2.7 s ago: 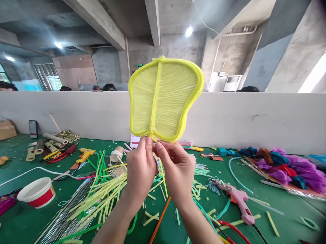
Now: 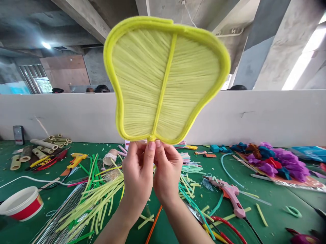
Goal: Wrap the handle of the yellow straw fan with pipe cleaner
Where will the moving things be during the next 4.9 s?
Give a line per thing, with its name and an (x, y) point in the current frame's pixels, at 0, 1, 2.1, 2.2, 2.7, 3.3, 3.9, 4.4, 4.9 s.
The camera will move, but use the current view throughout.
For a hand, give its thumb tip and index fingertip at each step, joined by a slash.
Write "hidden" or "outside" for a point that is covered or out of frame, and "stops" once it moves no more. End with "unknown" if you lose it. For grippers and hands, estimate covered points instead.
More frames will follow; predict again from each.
yellow straw fan: (166, 81) (149, 95) (159, 98) (158, 98) (170, 98) (167, 106) (178, 104) (161, 96) (156, 96)
yellow pipe cleaner: (151, 139) (151, 145) (149, 147) (150, 146) (153, 139) (154, 137) (155, 139) stops
left hand: (152, 143)/(151, 150) (151, 140)/(155, 161) (149, 139)/(150, 154) (151, 139)/(154, 155) (150, 143)/(153, 146) (152, 143)/(155, 147) (155, 143)/(155, 146) (153, 138)/(155, 150) (152, 139)/(154, 153)
right hand: (156, 141)/(152, 145) (156, 137)/(153, 153) (153, 139)/(151, 150) (152, 139)/(150, 149) (156, 140)/(153, 138) (156, 139)/(152, 138) (157, 138)/(155, 141) stops

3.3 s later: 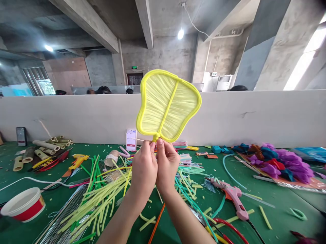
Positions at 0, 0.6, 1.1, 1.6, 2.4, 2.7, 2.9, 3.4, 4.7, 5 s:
yellow straw fan: (168, 107) (179, 105) (162, 98) (157, 98) (205, 89) (166, 90) (164, 89) (169, 96) (194, 79) (167, 83)
yellow pipe cleaner: (155, 138) (156, 140) (155, 141) (154, 141) (158, 140) (172, 147) (172, 146) (157, 140) stops
left hand: (153, 145)/(156, 149) (156, 144)/(157, 147) (155, 140)/(156, 151) (154, 141)/(155, 154) (160, 147)/(157, 157) (155, 140)/(154, 155) (154, 141)/(156, 155) (155, 142)/(161, 156) (158, 145)/(158, 153) (159, 143)/(160, 155)
right hand: (158, 140)/(153, 140) (158, 139)/(157, 142) (160, 139)/(154, 140) (159, 138)/(155, 142) (161, 140)/(161, 140) (158, 140)/(156, 139) (160, 140)/(158, 139) (159, 139)/(155, 154) (169, 138)/(162, 144) (163, 137)/(159, 143)

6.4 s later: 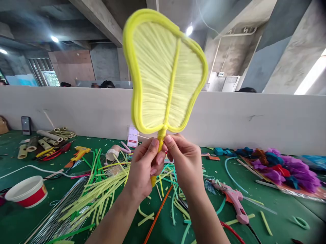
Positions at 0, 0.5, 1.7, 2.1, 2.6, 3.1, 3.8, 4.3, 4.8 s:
yellow straw fan: (166, 76) (191, 82) (172, 74) (179, 67) (194, 86) (179, 88) (161, 96) (156, 100) (169, 99)
yellow pipe cleaner: (161, 137) (166, 138) (164, 137) (168, 139) (171, 137) (165, 142) hidden hidden hidden
left hand: (158, 137)/(166, 148) (165, 143)/(166, 160) (163, 140)/(165, 152) (166, 142)/(169, 156) (169, 143)/(173, 155) (171, 144)/(171, 144) (159, 140)/(161, 142) (151, 136)/(153, 141) (154, 138)/(154, 145)
right hand: (165, 136)/(160, 143) (168, 137)/(166, 149) (169, 135)/(167, 139) (173, 134)/(171, 138) (173, 134)/(168, 147) (171, 134)/(164, 137) (172, 129)/(159, 133) (157, 137)/(152, 134) (158, 141)/(153, 135)

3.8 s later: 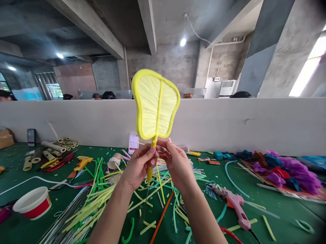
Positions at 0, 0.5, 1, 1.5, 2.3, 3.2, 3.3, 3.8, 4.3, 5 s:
yellow straw fan: (156, 108) (152, 111) (163, 110) (142, 95) (140, 91) (159, 96) (160, 96) (165, 100) (165, 94) (162, 91)
yellow pipe cleaner: (160, 184) (160, 184) (160, 184) (157, 173) (171, 130) (180, 177) (179, 181) (152, 156) (160, 199) hidden
left hand: (156, 147)/(158, 149) (149, 144)/(151, 148) (151, 145)/(152, 152) (132, 139)/(135, 141) (128, 139)/(129, 138) (138, 141)/(141, 139) (137, 139)/(141, 140) (142, 141)/(142, 145) (145, 143)/(145, 145) (144, 143)/(145, 143)
right hand: (167, 137)/(156, 140) (154, 145)/(150, 142) (155, 148)/(151, 143) (156, 151)/(158, 153) (182, 128)/(180, 127) (150, 146)/(148, 149) (149, 147)/(147, 149) (146, 148)/(144, 145) (148, 146)/(146, 144) (147, 149)/(148, 149)

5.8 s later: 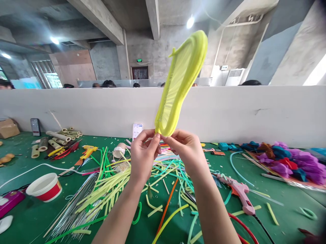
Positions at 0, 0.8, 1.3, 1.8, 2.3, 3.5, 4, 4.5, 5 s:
yellow straw fan: (180, 85) (192, 89) (185, 74) (203, 72) (190, 68) (198, 62) (189, 70) (180, 79) (180, 77)
yellow pipe cleaner: hidden hidden hidden hidden hidden (175, 184) (178, 187) (177, 186) (185, 190)
right hand: (161, 135)/(163, 139) (162, 136)/(166, 140) (159, 134)/(160, 139) (164, 135)/(171, 147) (157, 136)/(159, 139) (158, 137)/(161, 142) (159, 134)/(159, 137) stops

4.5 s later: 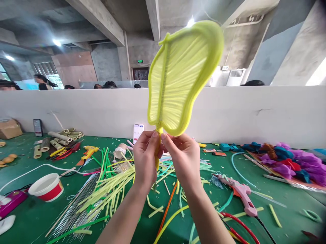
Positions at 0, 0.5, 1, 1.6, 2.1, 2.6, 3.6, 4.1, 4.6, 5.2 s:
yellow straw fan: (181, 80) (180, 78) (190, 79) (196, 81) (155, 75) (173, 70) (156, 93) (176, 99) (177, 98) (177, 106)
yellow pipe cleaner: (178, 186) (186, 190) (195, 194) hidden hidden hidden (188, 177) (184, 173) (183, 171) (179, 169)
left hand: (160, 132)/(159, 137) (160, 133)/(160, 137) (164, 133)/(162, 137) (164, 134)/(163, 139) (155, 134)/(156, 139) (155, 134)/(155, 141) (156, 131)/(159, 136) (162, 137)/(165, 140) (166, 132)/(162, 140) (169, 134)/(165, 135)
right hand: (161, 134)/(163, 140) (160, 138)/(162, 138) (166, 137)/(166, 136) (165, 138)/(165, 140) (160, 140)/(161, 141) (160, 144)/(161, 152) (164, 135)/(164, 138) (166, 138)/(163, 141) (168, 136)/(165, 141) (168, 135)/(167, 140)

